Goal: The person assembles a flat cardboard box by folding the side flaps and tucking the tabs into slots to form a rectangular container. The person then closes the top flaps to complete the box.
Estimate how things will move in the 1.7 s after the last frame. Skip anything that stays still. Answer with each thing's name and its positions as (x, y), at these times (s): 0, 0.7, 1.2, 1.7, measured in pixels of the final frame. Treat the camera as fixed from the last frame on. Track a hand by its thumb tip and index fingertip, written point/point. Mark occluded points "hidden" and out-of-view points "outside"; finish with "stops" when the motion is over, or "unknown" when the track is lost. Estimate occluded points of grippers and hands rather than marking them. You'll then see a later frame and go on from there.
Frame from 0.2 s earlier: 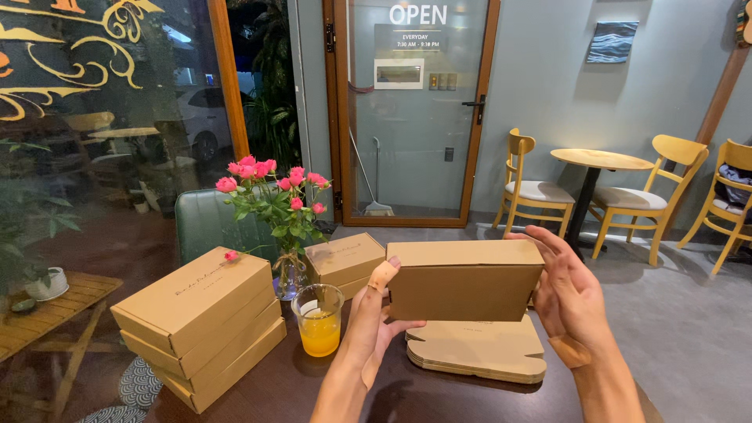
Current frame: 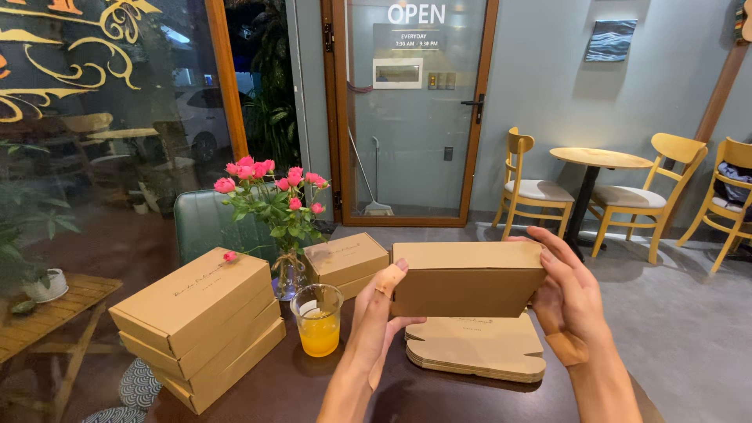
small brown cardboard box: (466, 278) (452, 274) (464, 293) (380, 236)
left hand: (400, 265)/(418, 271) (431, 292)/(406, 259) (463, 362)/(400, 278) (417, 349)/(425, 339)
right hand: (543, 253)/(527, 232) (521, 264)/(518, 249) (489, 285)/(503, 286) (393, 232)/(426, 232)

